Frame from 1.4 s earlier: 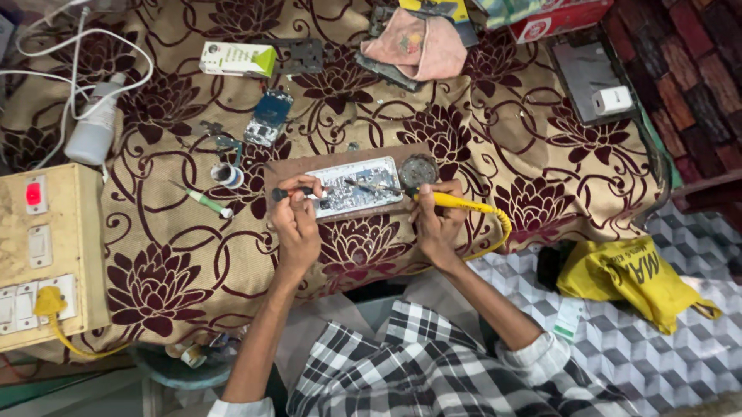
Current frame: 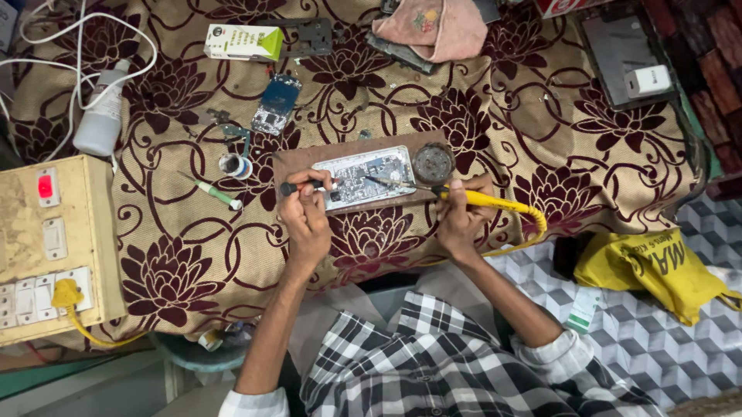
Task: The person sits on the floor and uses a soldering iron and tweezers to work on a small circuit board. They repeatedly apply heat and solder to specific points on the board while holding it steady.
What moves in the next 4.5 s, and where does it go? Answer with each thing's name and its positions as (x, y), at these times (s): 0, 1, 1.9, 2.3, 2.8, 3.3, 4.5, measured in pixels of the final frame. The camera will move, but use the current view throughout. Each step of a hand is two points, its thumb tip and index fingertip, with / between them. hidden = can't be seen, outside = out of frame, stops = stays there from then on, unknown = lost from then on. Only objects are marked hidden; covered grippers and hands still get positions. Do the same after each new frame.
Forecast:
yellow soldering iron: (466, 197) (464, 196) (463, 186) (458, 184) (456, 185) (453, 190) (462, 208)
right hand: (458, 181)/(460, 189) (457, 181)/(458, 190) (456, 174)/(455, 182) (453, 174)/(451, 180) (448, 175)/(447, 179) (443, 183)/(444, 186) (457, 199)/(463, 199)

